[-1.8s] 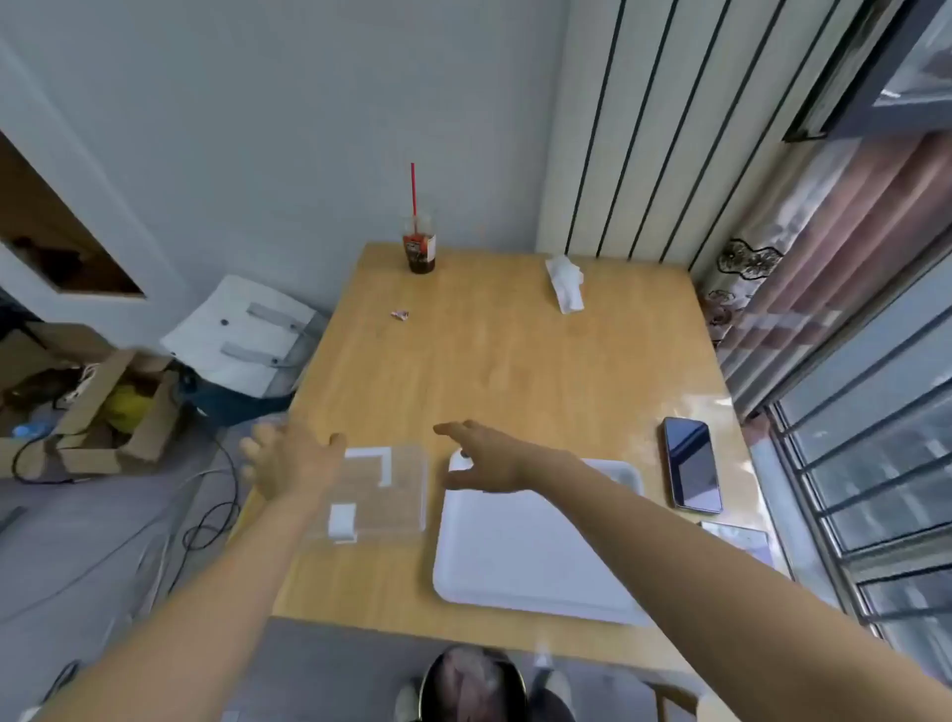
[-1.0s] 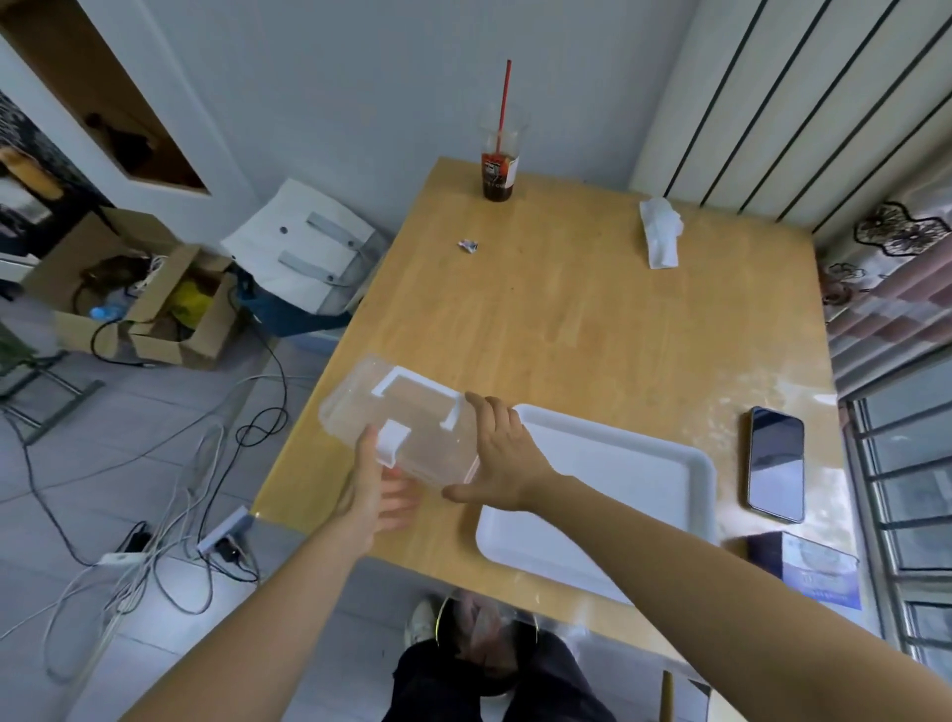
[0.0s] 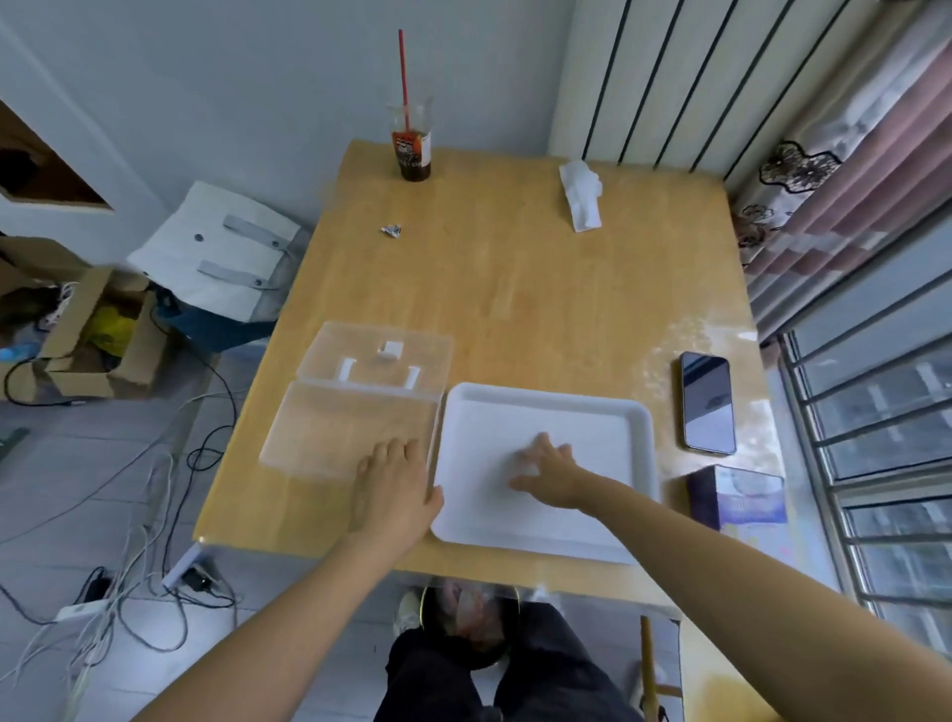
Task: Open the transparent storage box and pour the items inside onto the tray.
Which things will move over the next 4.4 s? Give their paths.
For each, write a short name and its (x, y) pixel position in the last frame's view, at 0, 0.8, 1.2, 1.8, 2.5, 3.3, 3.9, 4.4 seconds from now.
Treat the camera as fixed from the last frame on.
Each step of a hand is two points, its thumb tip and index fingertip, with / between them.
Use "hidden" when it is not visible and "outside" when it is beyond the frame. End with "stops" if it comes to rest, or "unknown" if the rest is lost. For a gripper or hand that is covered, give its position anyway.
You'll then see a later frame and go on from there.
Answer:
blue and white cardboard box: (738, 502) (720, 479) (589, 445) (576, 474) (574, 510) (556, 522) (529, 446) (533, 429)
pile of wipe packets: hidden hidden hidden hidden (605, 463) (592, 472) (592, 469) (581, 458)
left hand: (437, 481)/(415, 460) (560, 474)/(550, 472) (580, 448)/(557, 438) (568, 471)/(548, 470) (553, 540)/(541, 481) (549, 521)/(525, 472) (526, 440)/(479, 393) (531, 425)/(477, 370)
right hand: (509, 480)/(525, 452) (665, 446)/(711, 437) (573, 426)/(581, 402) (573, 441)/(565, 437) (618, 397)/(617, 391) (563, 481)/(583, 492) (595, 463)/(606, 472) (581, 469)/(603, 433)

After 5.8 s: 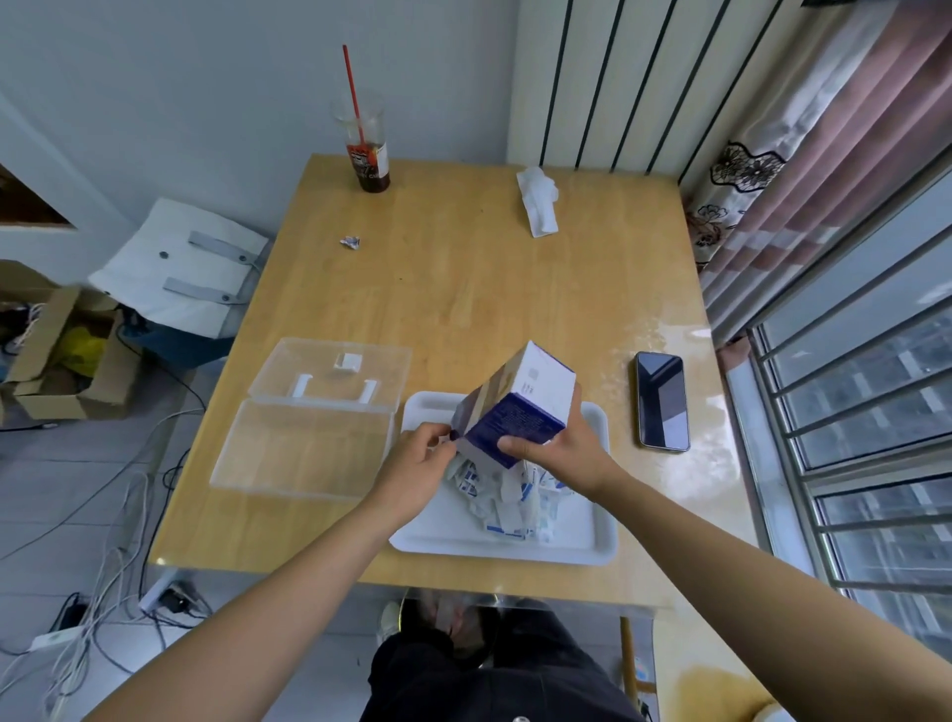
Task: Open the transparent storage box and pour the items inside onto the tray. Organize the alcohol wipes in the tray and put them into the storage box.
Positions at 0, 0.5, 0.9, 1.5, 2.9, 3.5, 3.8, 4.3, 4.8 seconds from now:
blue and white cardboard box: (516, 406) (557, 394) (535, 411) (551, 361) (493, 280) stops
left hand: (453, 436)/(461, 433) (451, 441)/(455, 422) (451, 454)/(448, 444) (442, 401)/(449, 407) (457, 435)/(460, 424) (472, 480)/(477, 422) (456, 477)/(457, 426) (469, 479)/(465, 448) (510, 439)/(512, 438)
right hand: (498, 441)/(529, 387) (559, 383)/(534, 413) (520, 435)/(552, 388) (560, 348)/(563, 361) (537, 391)/(544, 372) (511, 466)/(519, 431) (510, 455)/(521, 440) (546, 431)/(557, 433) (535, 436)/(545, 435)

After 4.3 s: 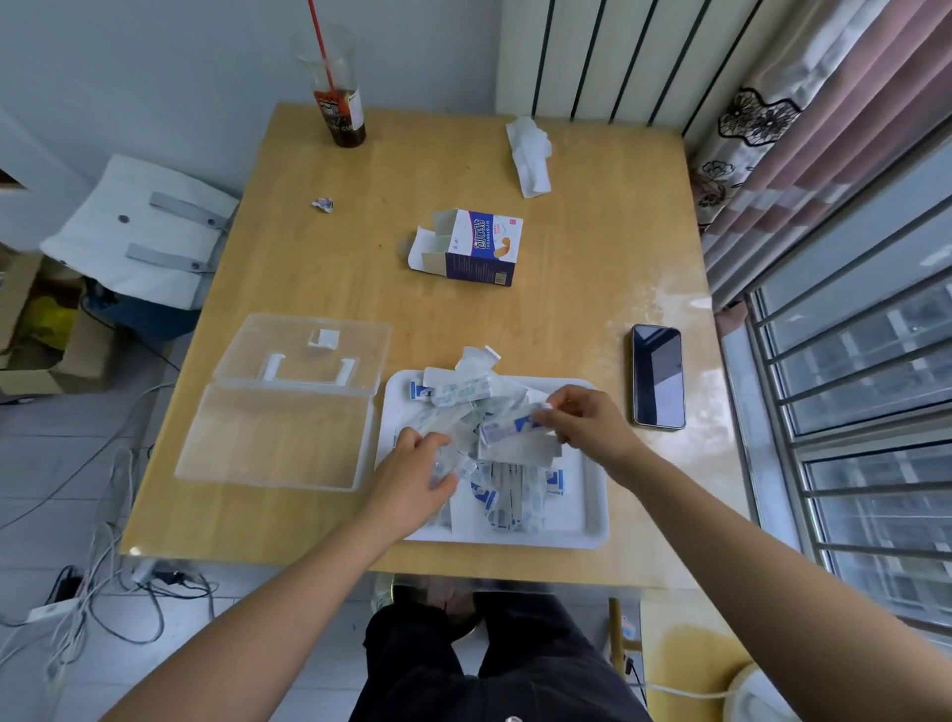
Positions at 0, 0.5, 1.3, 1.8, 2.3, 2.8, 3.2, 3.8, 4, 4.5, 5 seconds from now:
small stack of wipe packets: (516, 432) (504, 435) (506, 440) (501, 452) (526, 465) (597, 447) (569, 467) (535, 474) (531, 499) stops
left hand: (454, 465)/(450, 431) (496, 423)/(499, 422) (467, 444)/(488, 446) (487, 434)/(494, 444) (515, 437)/(522, 454) (559, 510)/(570, 494) (452, 522)/(487, 505) (513, 505)/(512, 471) (511, 511)/(508, 492) (508, 502)/(507, 481) (502, 491)/(504, 490)
right hand: (536, 414)/(547, 417) (523, 421)/(534, 419) (553, 439)/(530, 435) (554, 435)/(518, 417) (534, 459)/(528, 442) (609, 459)/(603, 444) (584, 472)/(580, 463) (559, 491)/(553, 482) (559, 523)/(547, 494) (570, 531)/(558, 505) (559, 510)/(562, 503)

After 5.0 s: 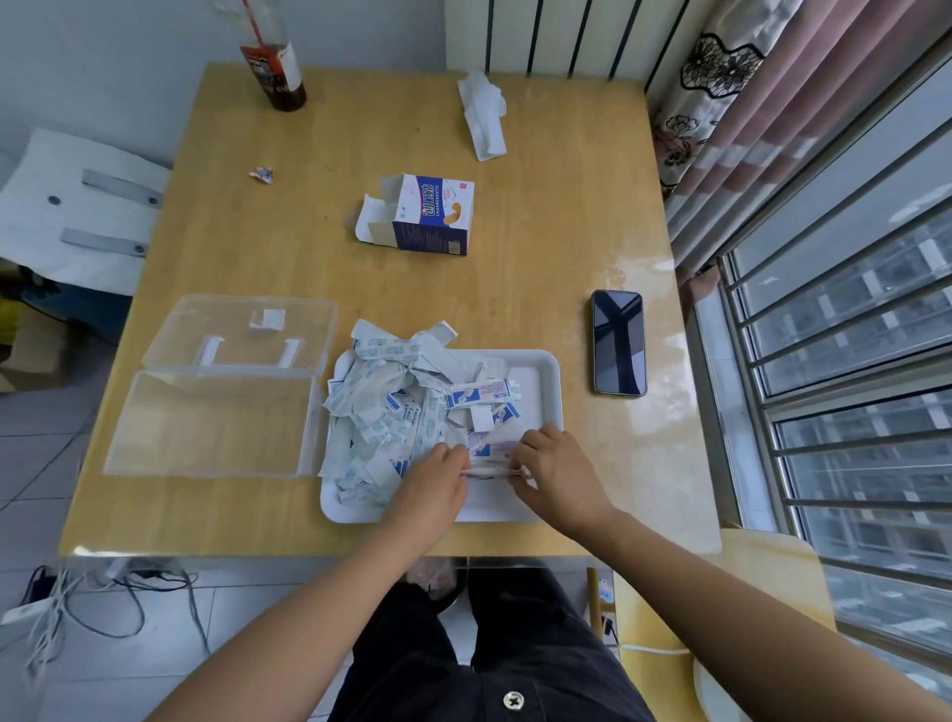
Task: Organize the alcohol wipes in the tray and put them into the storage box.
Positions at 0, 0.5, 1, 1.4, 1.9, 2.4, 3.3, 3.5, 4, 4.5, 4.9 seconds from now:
transparent plastic storage box: (226, 386) (226, 386) (224, 393) (240, 401) (283, 422) (291, 418) (274, 425) stops
white plastic tray: (443, 435) (443, 435) (443, 435) (456, 431) (502, 417) stops
pile of wipe packets: (405, 408) (405, 408) (405, 408) (405, 408) (405, 408) (405, 408) (405, 408) (405, 408) (442, 410) (443, 419) (465, 413)
small stack of wipe packets: (489, 469) (470, 443) (321, 402) (286, 431) (347, 424) (269, 476) (275, 504) (283, 503) (260, 504) stops
left hand: (459, 469)/(462, 467) (451, 440)/(460, 436) (288, 481)/(288, 463) (312, 474)/(335, 455) (359, 496)/(382, 472) (194, 478)/(197, 459) (256, 483)/(277, 467) (270, 491)/(273, 496) (405, 442)/(377, 416) (403, 423)/(401, 407) (459, 432)/(449, 411)
right hand: (519, 484)/(520, 477) (482, 445)/(476, 442) (351, 402)/(350, 405) (320, 417)/(319, 419) (380, 413)/(385, 418) (297, 460)/(304, 462) (310, 467)/(311, 472) (313, 453)/(291, 448) (429, 402)/(464, 400) (474, 406)/(503, 402) (508, 384)/(526, 369)

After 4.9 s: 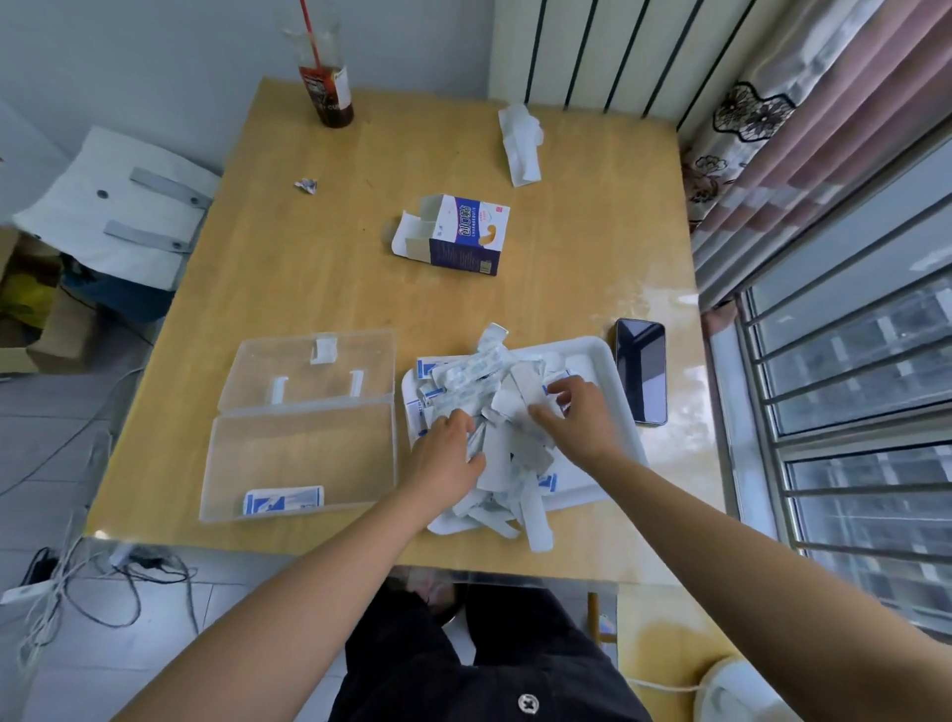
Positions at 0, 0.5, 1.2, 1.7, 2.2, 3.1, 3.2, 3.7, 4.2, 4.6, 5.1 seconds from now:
small stack of wipe packets: hidden (507, 517) (483, 474) (471, 437) (446, 459) (488, 482) (500, 481) (529, 473) (526, 490) (527, 485) (494, 471)
left hand: (481, 447)/(471, 425) (497, 539)/(504, 510) (481, 449)/(505, 462) (478, 434)/(490, 428) (447, 456)/(465, 455) (494, 454)/(511, 463) (509, 443)/(532, 466) (506, 485)/(518, 486) (498, 499)/(492, 478) (513, 497)/(506, 476) (470, 462)/(460, 481)
right hand: (531, 403)/(549, 390) (512, 513)/(550, 499) (556, 446)/(565, 451) (491, 456)/(492, 441) (503, 460)/(542, 456) (572, 451)/(589, 449) (543, 456)/(552, 456) (532, 476)/(529, 470) (563, 490)/(553, 481) (544, 488)/(540, 484) (501, 463)/(490, 453)

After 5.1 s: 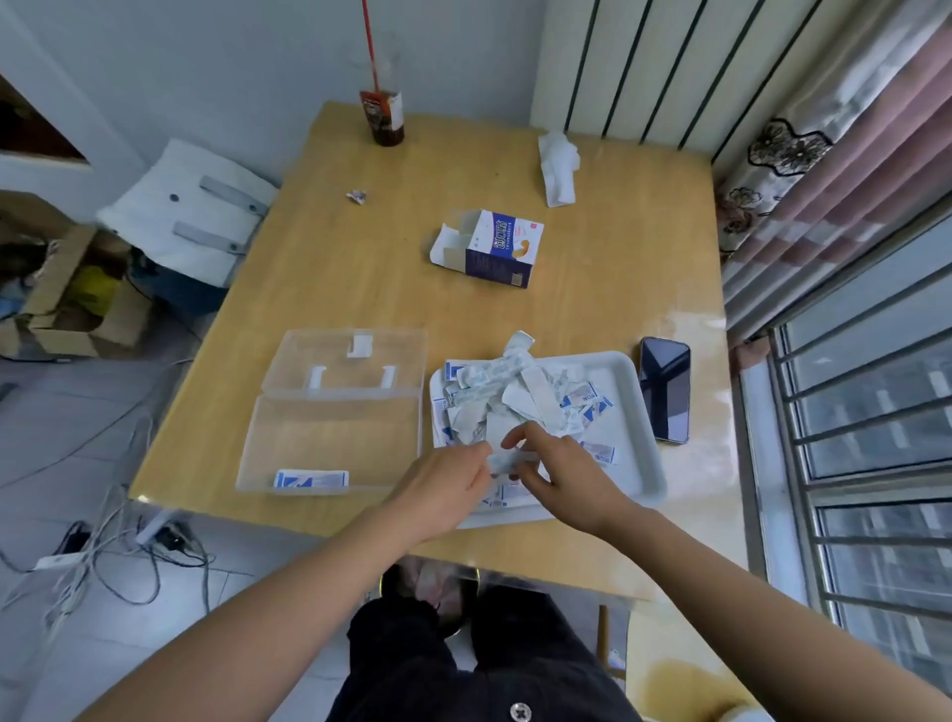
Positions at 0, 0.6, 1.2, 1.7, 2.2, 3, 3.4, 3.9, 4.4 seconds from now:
small stack of wipe packets: (510, 460) (328, 419) (350, 482) (350, 484) (375, 478) stops
small stack of wipe packets: hidden hidden hidden hidden (526, 382) (532, 415) (514, 424) (493, 434) (491, 442)
left hand: (487, 455)/(477, 473) (306, 428)/(314, 442) (318, 462)/(324, 469) (316, 468)/(318, 473) (397, 408)/(418, 415) (519, 400)/(535, 404) (508, 427)/(523, 416) (495, 444)/(509, 429) (492, 443)/(506, 440)
right hand: (518, 460)/(507, 449) (383, 417)/(370, 408) (384, 464)/(383, 458) (392, 460)/(381, 450) (516, 393)/(534, 377) (531, 412)/(533, 408) (510, 422)/(518, 419) (499, 425)/(517, 430) (501, 429)/(513, 434)

